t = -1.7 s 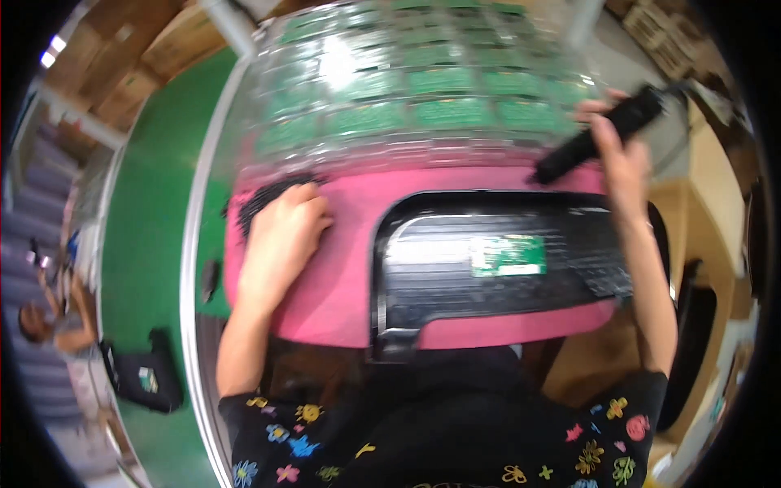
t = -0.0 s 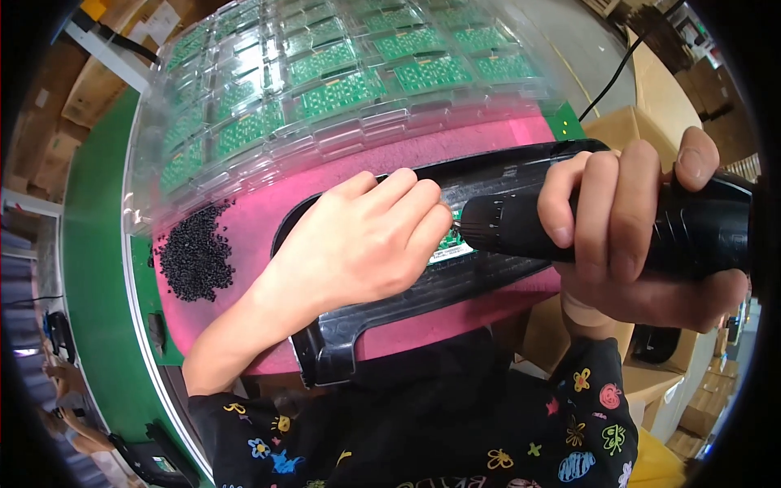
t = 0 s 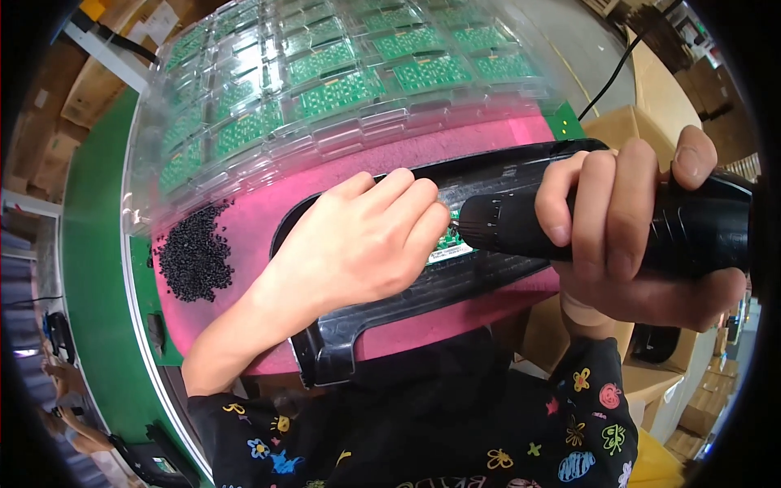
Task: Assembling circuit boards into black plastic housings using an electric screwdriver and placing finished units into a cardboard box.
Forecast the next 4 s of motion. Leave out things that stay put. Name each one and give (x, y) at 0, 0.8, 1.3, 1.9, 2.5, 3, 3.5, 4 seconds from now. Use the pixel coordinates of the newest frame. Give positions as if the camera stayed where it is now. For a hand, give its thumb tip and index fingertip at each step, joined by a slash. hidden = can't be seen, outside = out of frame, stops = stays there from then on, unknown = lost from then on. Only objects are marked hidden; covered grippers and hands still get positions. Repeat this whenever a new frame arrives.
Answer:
black electric screwdriver: (610, 226) (580, 146) (565, 139) (599, 232) (605, 217) (587, 201) (599, 240) (557, 220)
left hand: (417, 238)/(418, 220) (375, 253)/(403, 237) (389, 249)/(401, 235) (440, 241)/(456, 201) (400, 236)/(400, 226) (397, 272)/(404, 250) (420, 243)/(422, 228) (420, 231)/(419, 220)
right hand: (727, 309)/(685, 137) (605, 160)/(527, 111) (557, 146)/(499, 110) (735, 311)/(702, 181) (689, 279)/(611, 171) (620, 230)/(552, 165) (726, 319)/(679, 182) (717, 314)/(658, 149)

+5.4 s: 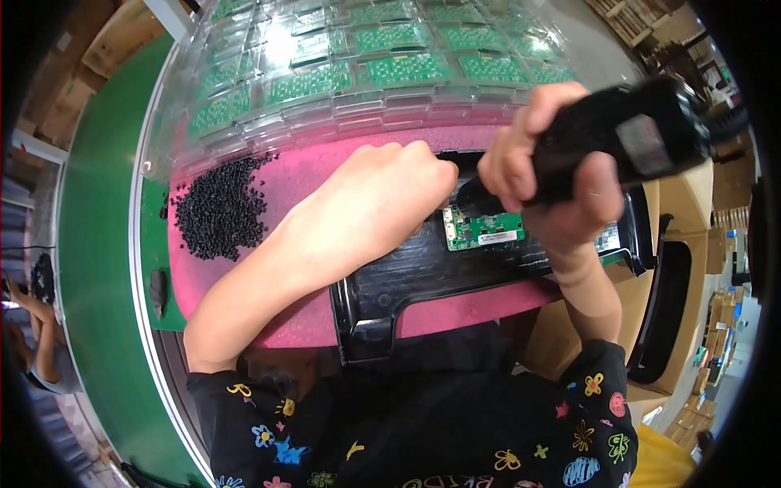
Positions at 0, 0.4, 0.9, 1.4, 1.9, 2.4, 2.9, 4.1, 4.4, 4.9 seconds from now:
black electric screwdriver: (586, 146) (646, 206) (621, 208) (480, 138) (564, 152) (611, 150) (640, 149) stops
black plastic housing: (482, 238) (482, 238) (482, 238) (510, 222) (519, 197) (523, 211) hidden (105, 376) stops
green circuit board: (483, 227) (483, 227) (483, 227) (444, 221) (418, 216) (472, 212) hidden (109, 379) stops
black plastic housing: hidden hidden hidden (640, 290) (640, 290) (640, 290) (647, 280) (602, 204) (548, 252) (533, 250)
left hand: (425, 199)/(424, 188) (492, 193)/(498, 176) (438, 180)/(457, 132) (387, 184)/(395, 153) (356, 165)/(363, 144) (401, 154)/(391, 143) (135, 233)/(79, 175) (188, 224)/(139, 188) (494, 209)/(491, 168) (481, 196)/(479, 177)

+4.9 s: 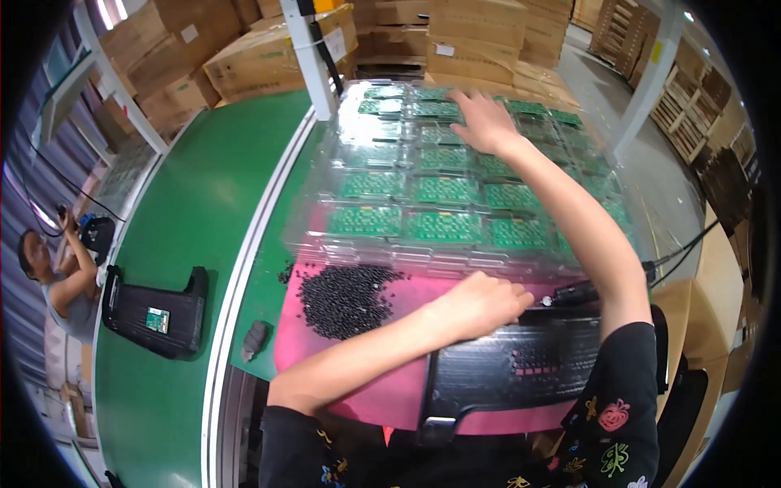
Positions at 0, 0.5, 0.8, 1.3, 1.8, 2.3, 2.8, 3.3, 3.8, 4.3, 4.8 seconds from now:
black electric screwdriver: (586, 290) (586, 290) (586, 290) (586, 290) (586, 290) (586, 290) (586, 290) (565, 256) (579, 315) (561, 337) (548, 342)
black plastic housing: (537, 364) (532, 366) (529, 362) (499, 351) stops
green circuit board: (470, 100) (447, 78) (560, 168) (559, 313) (503, 352) (492, 348) (495, 337) stops
left hand: (510, 317)/(512, 304) (512, 314)/(516, 305) (505, 307)/(516, 266) (506, 338)/(537, 289) (461, 368)/(486, 333) (455, 363)/(479, 327) (374, 292)/(383, 273) (335, 287)/(339, 280) (499, 307)/(506, 295) (489, 322)/(491, 310) (485, 331)/(488, 322)
right hand: (458, 127)/(451, 98) (448, 97)/(457, 58) (569, 163)/(590, 111) (581, 340)/(601, 281) (527, 373)/(537, 338) (523, 368)/(530, 332) (619, 296)/(632, 266) (590, 233)/(598, 207) (669, 282)/(637, 258) (649, 402)/(649, 338) (620, 419)/(627, 355)

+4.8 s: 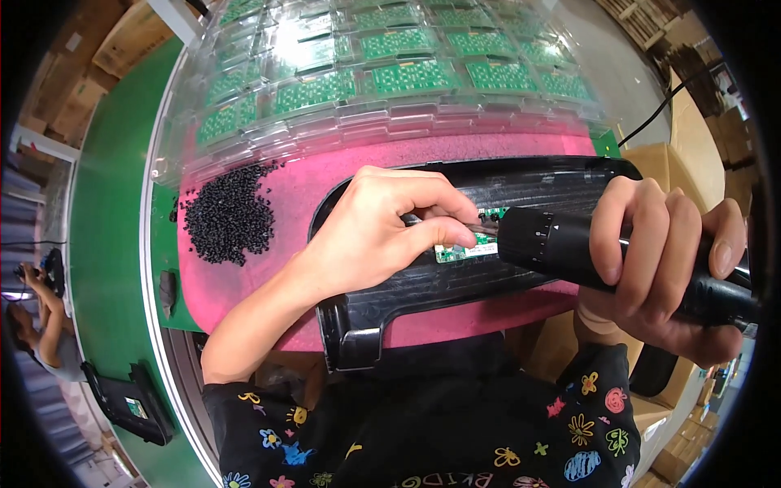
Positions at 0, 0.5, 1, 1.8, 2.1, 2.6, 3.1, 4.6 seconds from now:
black electric screwdriver: (616, 259) (637, 177) (626, 163) (594, 215) (586, 219) (560, 180) (567, 212) (584, 239)
left hand: (461, 235)/(461, 220) (414, 212)/(440, 204) (397, 233)/(448, 222) (456, 226)/(469, 199) (458, 226)/(468, 201) (437, 210)/(441, 188) (446, 217)/(454, 201) (448, 229)/(464, 219)
right hand: (711, 368)/(720, 261) (700, 208)/(635, 142) (655, 174)/(594, 130) (738, 281)/(699, 173) (725, 295)/(684, 175) (700, 215)/(610, 121) (726, 282)/(676, 164) (725, 303)/(677, 196)

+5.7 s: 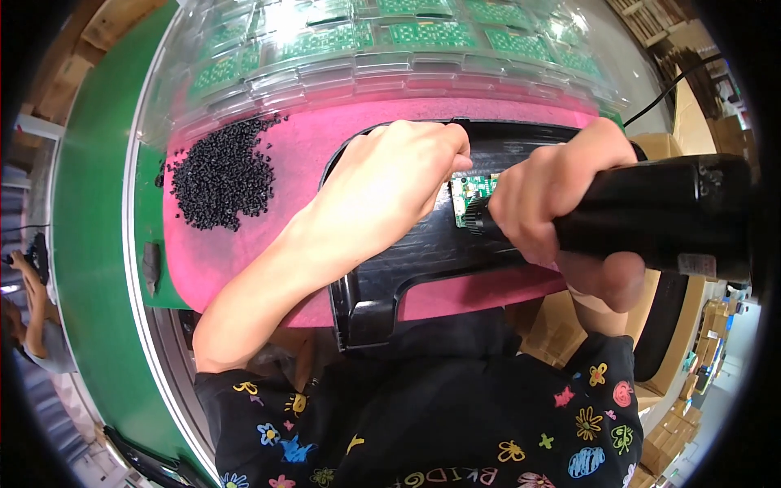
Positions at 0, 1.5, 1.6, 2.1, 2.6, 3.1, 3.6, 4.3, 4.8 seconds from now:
black electric screwdriver: (616, 213) (672, 191) (672, 184) (546, 83) (557, 45) stops
black plastic housing: (482, 217) (482, 217) (482, 217) (528, 187) (517, 197) (545, 150) (276, 184) (84, 255) (67, 291)
green circuit board: (476, 199) (476, 199) (476, 199) (428, 199) (454, 200) (454, 209) (192, 244) (82, 266) (71, 295)
black plastic housing: hidden hidden hidden (642, 291) (642, 291) (642, 291) (630, 280) (702, 237) (512, 204)
left hand: (458, 166)/(440, 158) (460, 186)/(423, 101) (438, 146)/(402, 93) (373, 118)/(380, 87) (412, 159)/(398, 140) (302, 199)/(289, 164) (121, 241)/(99, 231) (74, 259)/(62, 262) (435, 149)/(432, 109)
right hand: (637, 270)/(563, 166) (722, 227)/(662, 146) (711, 211)/(653, 142) (577, 165)/(567, 115) (576, 30)/(567, 44) (715, 233)/(705, 229) (613, 279)/(618, 277) (686, 259)/(690, 251) (562, 258)/(582, 242)

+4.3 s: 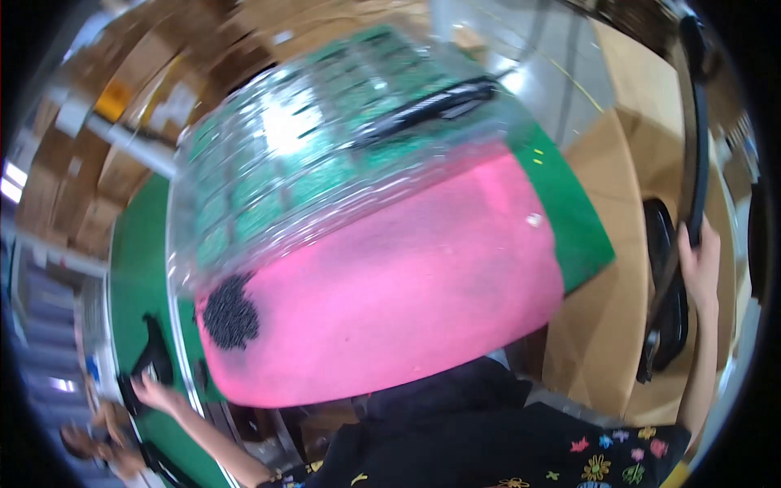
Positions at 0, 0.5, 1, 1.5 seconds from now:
black plastic housing: (149, 366) (139, 387) stops
green circuit board: (149, 373) (142, 390) stops
black plastic housing: (689, 195) (397, 299) (364, 305) (368, 311)
green circuit board: hidden (265, 80) (271, 83) (230, 97)
left hand: (141, 368)/(131, 370) (345, 271)/(333, 242) (339, 268)/(324, 261) (321, 260)/(302, 241)
right hand: (682, 231)/(685, 218) (495, 317)/(512, 295) (293, 88)/(287, 76) (271, 101)/(255, 78)

